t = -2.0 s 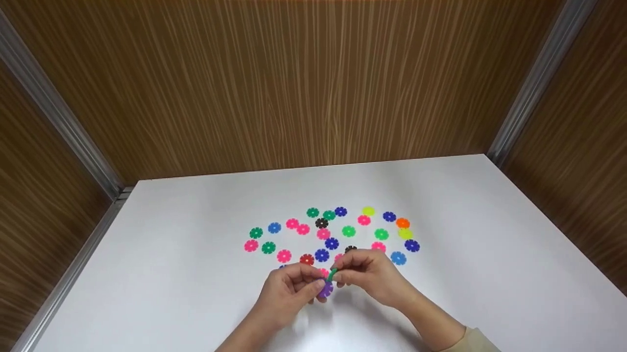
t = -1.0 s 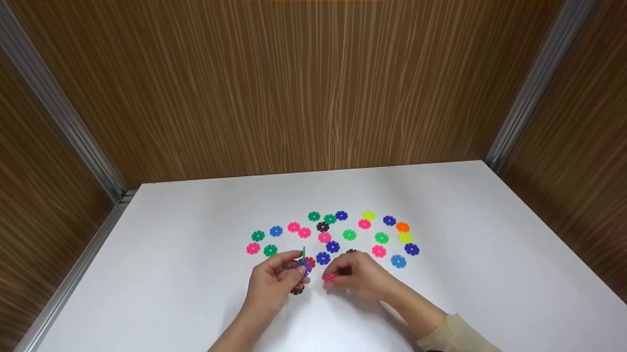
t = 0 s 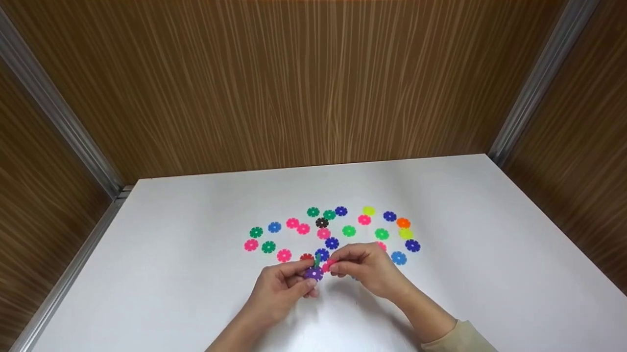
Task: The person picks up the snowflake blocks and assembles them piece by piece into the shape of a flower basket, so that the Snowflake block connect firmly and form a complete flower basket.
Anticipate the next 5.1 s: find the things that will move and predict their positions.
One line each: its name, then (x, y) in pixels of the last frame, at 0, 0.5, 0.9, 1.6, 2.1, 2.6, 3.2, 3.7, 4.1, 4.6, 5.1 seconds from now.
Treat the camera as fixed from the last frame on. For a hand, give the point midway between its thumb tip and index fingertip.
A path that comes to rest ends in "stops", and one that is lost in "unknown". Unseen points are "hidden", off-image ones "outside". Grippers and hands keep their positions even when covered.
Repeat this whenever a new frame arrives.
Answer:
purple snowflake block: (313, 274) (317, 276) (318, 279) (312, 276) (311, 276) (316, 279) (318, 278) (310, 270) (279, 252) (282, 253) (304, 267)
green snowflake block: (317, 262) (320, 265) (321, 266) (309, 265) (306, 263) (309, 268) (311, 266) (304, 259) (271, 240) (273, 243) (294, 257)
pink snowflake block: (328, 266) (328, 268) (327, 271) (319, 266) (316, 264) (320, 267) (319, 266) (310, 260) (280, 239) (284, 240) (304, 254)
light blue snowflake block: hidden hidden hidden (359, 274) (358, 274) (330, 272) (329, 270) (323, 262) (289, 243) (292, 246) (314, 257)
dark brown snowflake block: (294, 286) (294, 286) (294, 286) (294, 286) (294, 286) (294, 286) (294, 286) (294, 286) (294, 286) (302, 293) (316, 265)
left hand: (322, 268) (324, 270) (325, 273) (322, 265) (320, 267) (323, 269) (321, 266) (314, 258) (283, 240) (286, 244) (307, 261)
right hand: (335, 262) (334, 264) (334, 268) (354, 258) (358, 272) (334, 268) (336, 269) (332, 263) (303, 275) (307, 288) (323, 261)

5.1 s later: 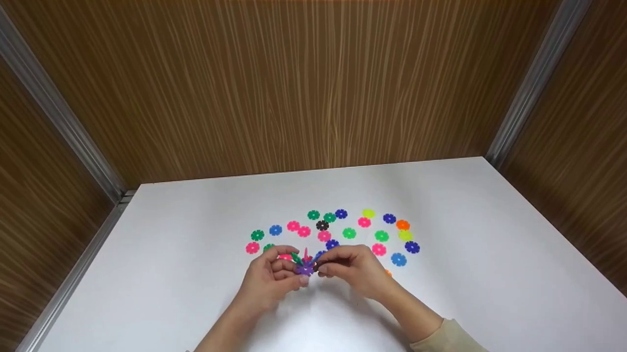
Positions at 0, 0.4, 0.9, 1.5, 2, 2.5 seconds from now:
purple snowflake block: (306, 269) (307, 273) (308, 274) (309, 279) (286, 259) (286, 260)
green snowflake block: (296, 259) (295, 266) (296, 268) (294, 275) (271, 260) (271, 260)
pink snowflake block: (306, 255) (303, 259) (303, 262) (301, 266) (277, 250) (277, 251)
light blue snowflake block: (315, 258) (314, 262) (313, 264) (311, 266) (285, 247) (285, 247)
dark brown snowflake block: (317, 266) (318, 267) (318, 269) (318, 270) (295, 250) (295, 251)
left hand: (308, 262) (313, 271) (313, 272) (315, 268) (293, 253) (293, 254)
right hand: (324, 263) (325, 264) (323, 268) (324, 266) (313, 253) (310, 261)

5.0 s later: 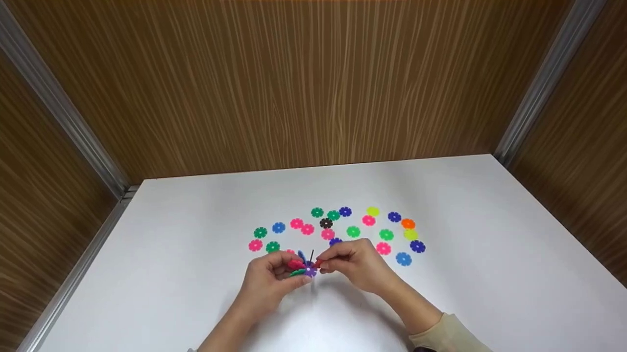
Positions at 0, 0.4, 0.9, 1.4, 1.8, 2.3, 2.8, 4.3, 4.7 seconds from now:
purple snowflake block: (310, 269) (309, 270) (300, 259) (301, 260) (306, 261) (308, 260) (309, 259) (314, 267) hidden
green snowflake block: (297, 273) (296, 274) (288, 264) (290, 265) (296, 267) (298, 268) (302, 271) (310, 281) hidden
pink snowflake block: (296, 264) (294, 265) (286, 256) (287, 257) (292, 259) (294, 259) (298, 261) (303, 274) hidden
light blue snowflake block: (302, 257) (301, 258) (292, 248) (292, 249) (296, 250) (296, 250) (297, 252) (299, 266) hidden
dark brown snowflake block: (312, 255) (311, 257) (301, 246) (302, 246) (306, 247) (305, 247) (304, 247) (303, 257) hidden
red snowflake block: (319, 263) (320, 265) (310, 252) (311, 253) (316, 252) (315, 250) (314, 248) (314, 254) hidden

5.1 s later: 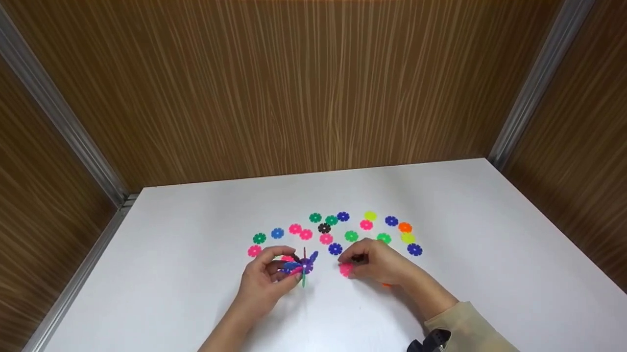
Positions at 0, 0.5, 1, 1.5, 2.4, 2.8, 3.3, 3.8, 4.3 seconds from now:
purple snowflake block: (305, 266) (308, 266) (314, 269) (310, 267) (313, 273) (306, 265) (270, 244) (271, 245) (294, 257)
green snowflake block: (304, 280) (307, 280) (315, 282) (317, 281) (318, 286) (312, 278) (277, 255) (278, 256) (300, 269)
pink snowflake block: (296, 272) (299, 273) (305, 279) (306, 281) (308, 284) (301, 279) (266, 257) (268, 258) (290, 270)
light blue snowflake block: (290, 266) (294, 267) (301, 272) (299, 273) (301, 277) (294, 269) (258, 250) (260, 251) (283, 262)
red snowflake block: (305, 252) (307, 253) (311, 255) (303, 256) (305, 261) (298, 255) (262, 235) (263, 236) (285, 247)
dark blue snowflake block: (313, 257) (317, 256) (321, 257) (312, 254) (315, 259) (309, 253) (273, 233) (274, 234) (295, 245)
pink snowflake block: (346, 269) (326, 264) (327, 258) (325, 261) (326, 267) (316, 259) (279, 238) (280, 239) (303, 250)
dark blue snowflake block: hidden hidden hidden (284, 275) (284, 275) (284, 275) (284, 275) (290, 282) (314, 265)
left hand: (305, 260) (308, 262) (309, 263) (312, 266) (315, 270) (307, 262) (271, 244) (272, 246) (295, 255)
right hand: (348, 266) (328, 264) (329, 258) (329, 258) (328, 263) (325, 256) (293, 265) (292, 279) (319, 261)

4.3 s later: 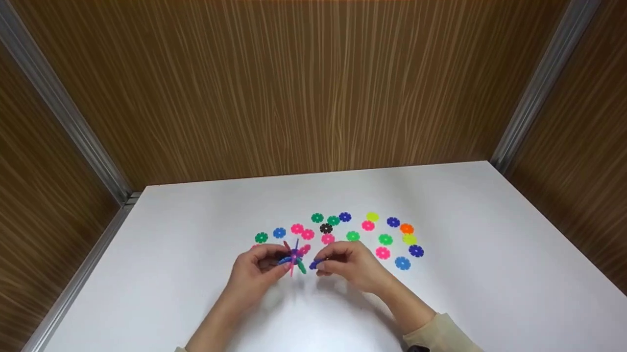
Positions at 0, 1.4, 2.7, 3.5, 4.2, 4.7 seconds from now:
purple snowflake block: (296, 256) (302, 256) (304, 258) (304, 260) (265, 246) (245, 243)
green snowflake block: (302, 268) (312, 265) (313, 267) (311, 271) (269, 260) (248, 256)
pink snowflake block: (292, 269) (302, 270) (305, 271) (303, 275) (258, 260) (238, 256)
dark blue snowflake block: (297, 244) (301, 243) (303, 244) (304, 247) (268, 235) (249, 230)
pink snowflake block: (305, 249) (311, 247) (312, 248) (313, 252) (274, 241) (257, 238)
dark blue snowflake block: (315, 264) (314, 254) (316, 256) (315, 261) (274, 251) (256, 247)
left hand: (297, 254) (305, 256) (308, 258) (303, 249) (266, 233) (246, 227)
right hand: (321, 261) (320, 251) (320, 255) (321, 259) (310, 248) (290, 256)

